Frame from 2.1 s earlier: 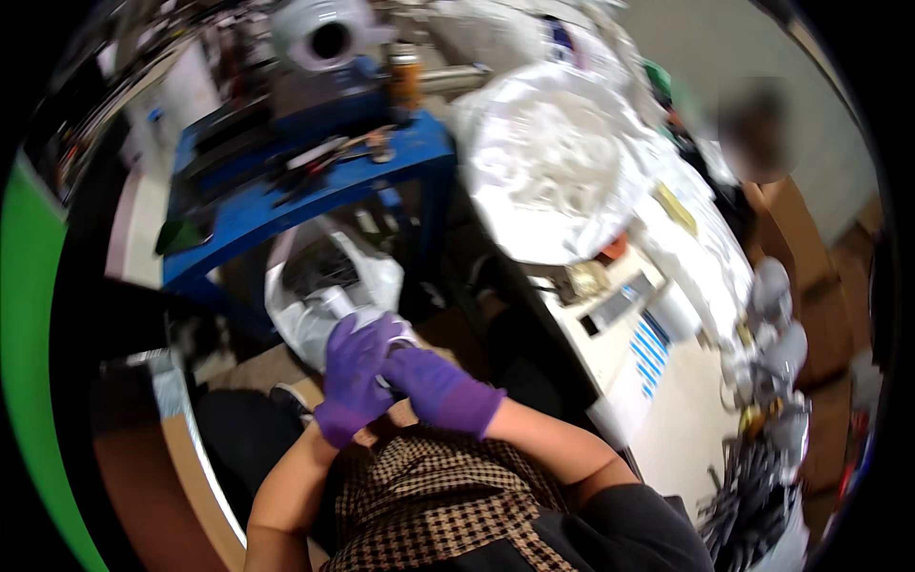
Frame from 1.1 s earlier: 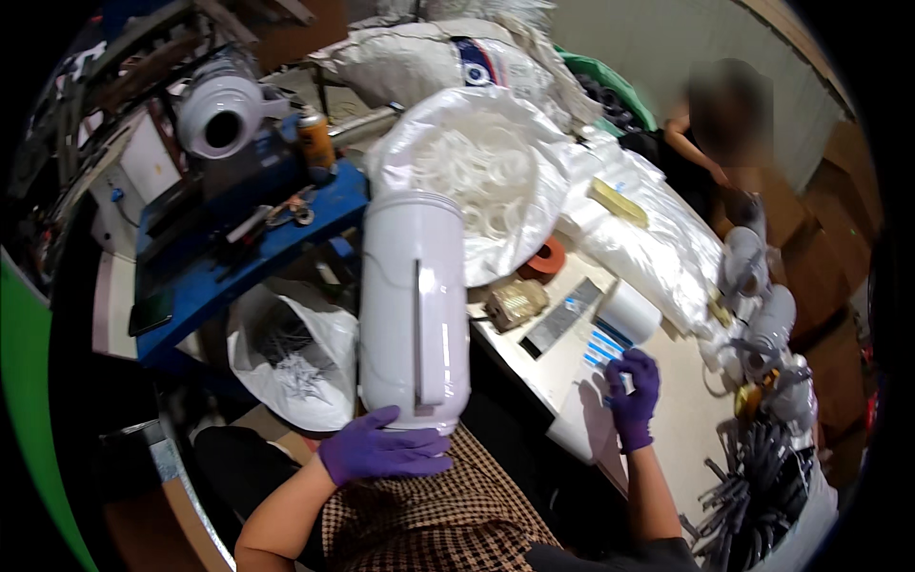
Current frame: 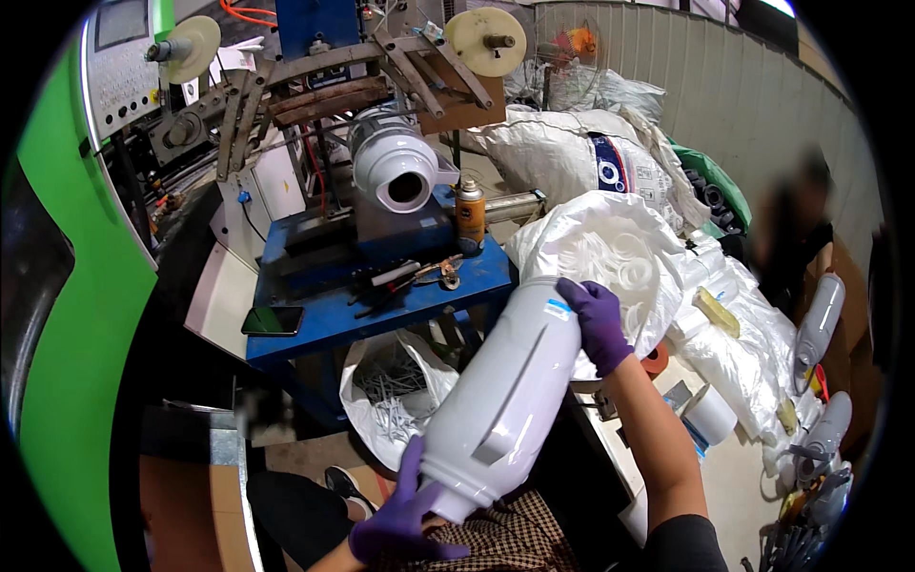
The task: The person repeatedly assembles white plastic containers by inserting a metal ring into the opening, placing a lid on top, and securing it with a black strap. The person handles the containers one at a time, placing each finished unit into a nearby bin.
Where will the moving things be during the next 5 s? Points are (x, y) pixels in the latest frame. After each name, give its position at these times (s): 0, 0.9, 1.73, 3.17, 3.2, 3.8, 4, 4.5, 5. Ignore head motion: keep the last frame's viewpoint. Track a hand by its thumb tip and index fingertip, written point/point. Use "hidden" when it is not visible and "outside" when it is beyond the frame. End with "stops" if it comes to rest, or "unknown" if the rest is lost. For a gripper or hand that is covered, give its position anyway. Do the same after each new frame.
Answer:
white plastic thermos shell: (506, 393) (377, 224) (367, 187) stops
white plastic thermos shell: (392, 162) (527, 440) (515, 473) (409, 475) (411, 476) (404, 480) (403, 479) (447, 483) (449, 477)
gray U-shaped plastic handle: hidden hidden hidden hidden hidden hidden hidden (794, 415) (434, 310)
small blue and white sticker: (559, 307) (425, 156) hidden hidden hidden hidden hidden hidden hidden
left hand: (461, 536)/(442, 457) (361, 324)/(331, 264) (490, 504)/(524, 468) (375, 375)/(394, 372) (376, 376)/(396, 373) (368, 376)/(389, 377) (355, 369)/(381, 373) (401, 382)/(417, 376) (383, 373)/(420, 361)
right hand: (561, 280)/(559, 292) (529, 483)/(556, 473) (517, 497)/(515, 463) outside outside (707, 487)/(729, 468) (726, 487)/(732, 474) (818, 446)/(814, 447) (492, 352)/(479, 356)

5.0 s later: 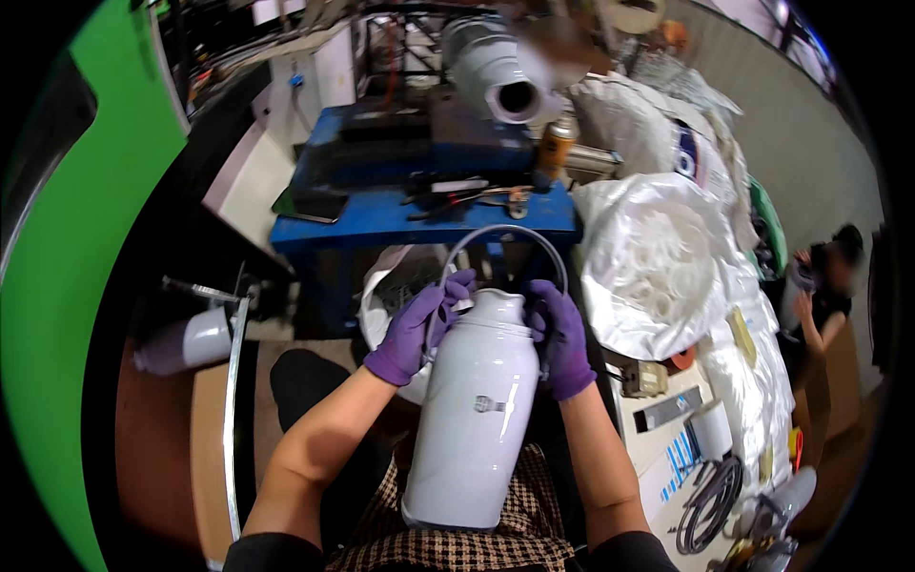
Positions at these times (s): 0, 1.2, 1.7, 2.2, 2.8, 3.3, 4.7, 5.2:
white plastic thermos shell: (472, 415) (443, 416) (474, 411) (481, 410) (483, 418) (536, 387) (608, 425) (494, 432)
gray U-shaped plastic handle: (503, 232) (450, 218) (478, 227) (410, 440) (477, 245) (648, 228) (618, 253) (553, 281)
left hand: (431, 285)/(470, 282) (371, 268)/(418, 276) (410, 266)/(446, 277) (441, 273)/(484, 302) (421, 288)/(452, 284) (415, 302)/(432, 303) (448, 452)/(456, 449) (317, 497)/(328, 497)
right hand: (551, 293)/(535, 293) (538, 294)/(500, 268) (495, 318)/(477, 335) (466, 411)/(444, 400) (475, 313)/(469, 317) (611, 325)/(605, 307) (561, 310)/(541, 290) (515, 310)/(498, 312)

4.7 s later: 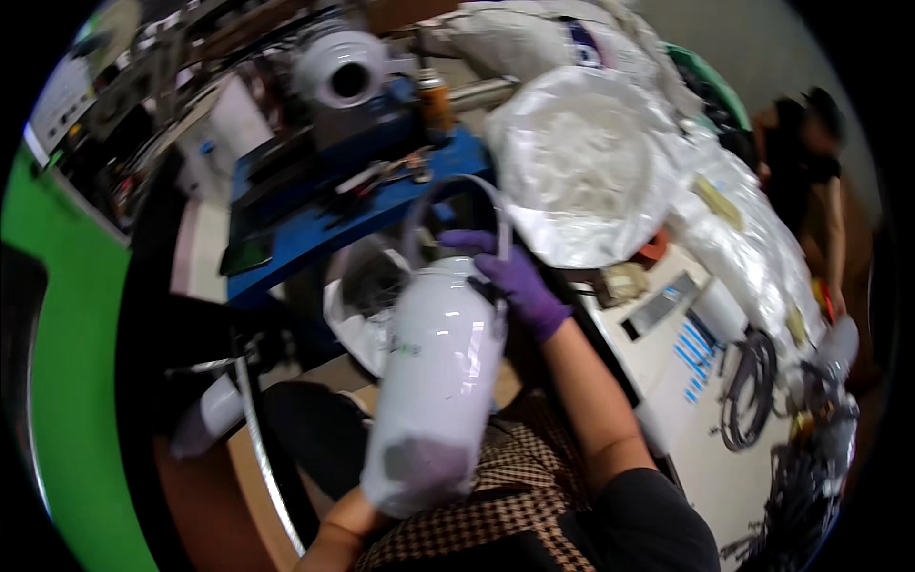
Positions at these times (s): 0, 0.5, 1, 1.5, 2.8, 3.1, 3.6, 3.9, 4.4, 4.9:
white plastic thermos shell: (433, 386) (419, 404) (401, 404) (407, 411) (422, 417) (409, 420) (598, 324) (686, 332) (815, 342) (815, 342)
gray U-shaped plastic handle: (457, 183) (418, 255) (400, 260) (412, 254) (453, 256) (426, 256) (642, 275) (716, 286) (780, 298) (780, 298)
left hand: (450, 428)/(459, 422) (333, 509)/(344, 506) (412, 455)/(408, 490) (366, 385)/(367, 433) (348, 402)/(375, 378) (295, 419)/(308, 387) (266, 418)/(269, 402) (240, 444)/(240, 433) (458, 456)/(443, 446) (287, 402)/(267, 383)
right hand: (473, 257)/(449, 246) (447, 272)/(434, 280) (394, 293)/(392, 293) (394, 293)/(391, 295) (429, 304)/(425, 300) (418, 303)/(414, 303) (705, 307)/(707, 283) unknown

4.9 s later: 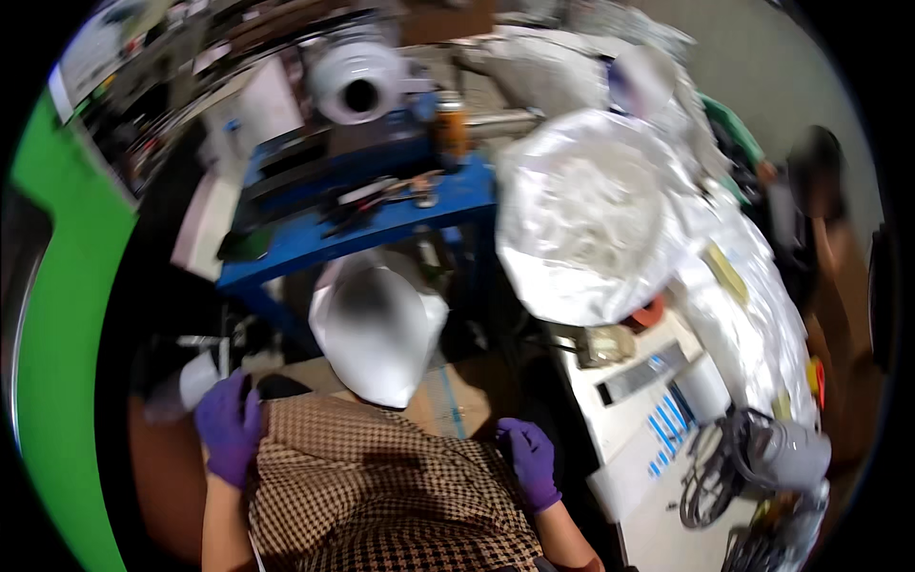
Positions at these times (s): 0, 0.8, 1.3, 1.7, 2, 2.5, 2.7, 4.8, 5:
white plastic thermos shell: (183, 386) (183, 386) (183, 386) (183, 386) (183, 386) (200, 386) hidden (176, 468) (185, 392)
left hand: (255, 399)/(240, 377) (321, 441)/(304, 413) (341, 487)/(320, 460) (325, 452)/(338, 444) (286, 432)/(282, 425) (230, 393)/(216, 374) (227, 374)/(217, 370) (200, 478)/(200, 477) (200, 472)/(187, 451)
right hand: (511, 431)/(502, 425) (596, 508)/(604, 477) (580, 435)/(588, 401) (584, 448)/(597, 417) (604, 483)/(620, 459) (606, 497)/(616, 462) (606, 504)/(617, 470) (609, 497)/(620, 460) (609, 501)/(622, 463)

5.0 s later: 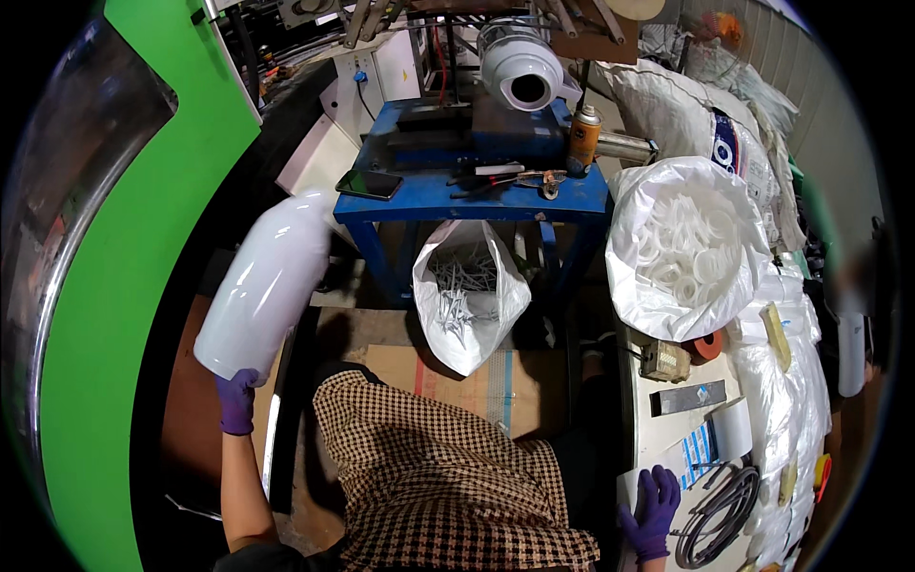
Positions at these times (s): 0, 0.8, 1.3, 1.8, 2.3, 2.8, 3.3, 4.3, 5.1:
white plastic thermos shell: (266, 290) (462, 353) (458, 415) (540, 436) (514, 420) (478, 346) (423, 301) (476, 387) (492, 396)
translucent white plastic ring: hidden hidden hidden hidden hidden hidden hidden (700, 284) (480, 427)
white spoked plastic sprue: hidden (651, 371) (477, 436) (483, 418) (476, 417) (477, 394) hidden hidden hidden
left hand: (247, 372)/(240, 348) (393, 394)/(369, 337) (479, 454)/(481, 383) (485, 443)/(489, 395) (491, 433)/(488, 398) (486, 387)/(489, 365) (469, 348)/(452, 304) (487, 454)/(485, 406) (494, 442)/(499, 407)
right hand: (623, 510)/(647, 477) (600, 408)/(673, 325) (471, 462)/(460, 411) (497, 435)/(518, 397) (469, 445)/(468, 416) (459, 418)/(461, 384) (497, 408)/(500, 374) (697, 292)/(701, 287) (477, 444)/(478, 429)

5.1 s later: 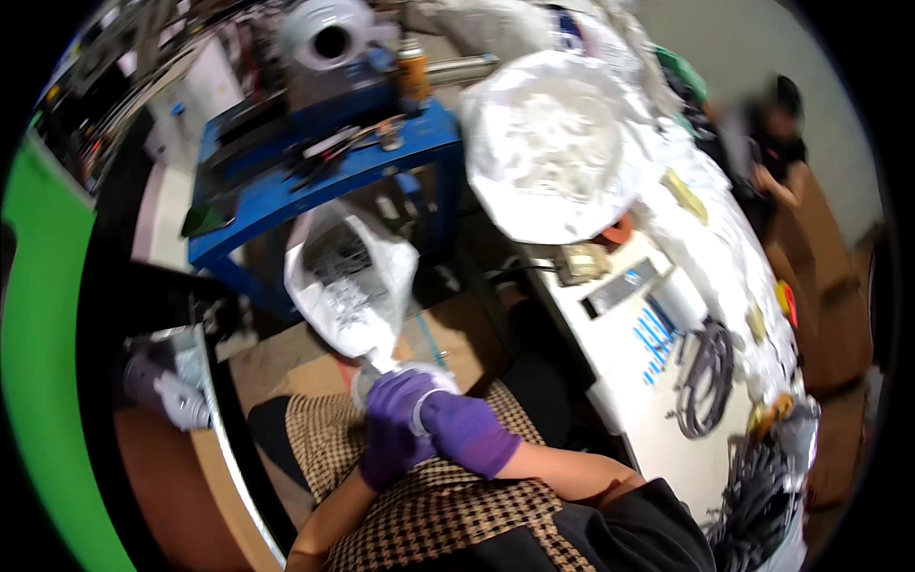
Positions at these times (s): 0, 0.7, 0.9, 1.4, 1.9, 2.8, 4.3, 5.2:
white plastic thermos shell: (326, 31) (326, 31) (326, 31) (326, 31) (326, 31) (326, 31) (447, 400) (315, 362)
white plastic thermos shell: (406, 400) (446, 316) (505, 272) (501, 272) (501, 275) (489, 277) (308, 2) (334, 13)
small blue and white sticker: hidden (648, 376) (648, 376) (653, 371) (657, 366) (526, 203) hidden hidden
left hand: (445, 420)/(432, 386) (437, 445)/(436, 424) (465, 406)/(488, 412) (456, 396)/(480, 406) (457, 399)/(485, 411) (449, 393)/(481, 407) (346, 52)/(349, 25) (276, 353)/(272, 332)
right hand: (431, 429)/(423, 415) (632, 384)/(643, 369) (637, 388)/(649, 375) (640, 378)/(653, 362) (645, 372)/(653, 364) (523, 207)/(529, 200) (469, 429)/(493, 406) (514, 220)/(524, 205)

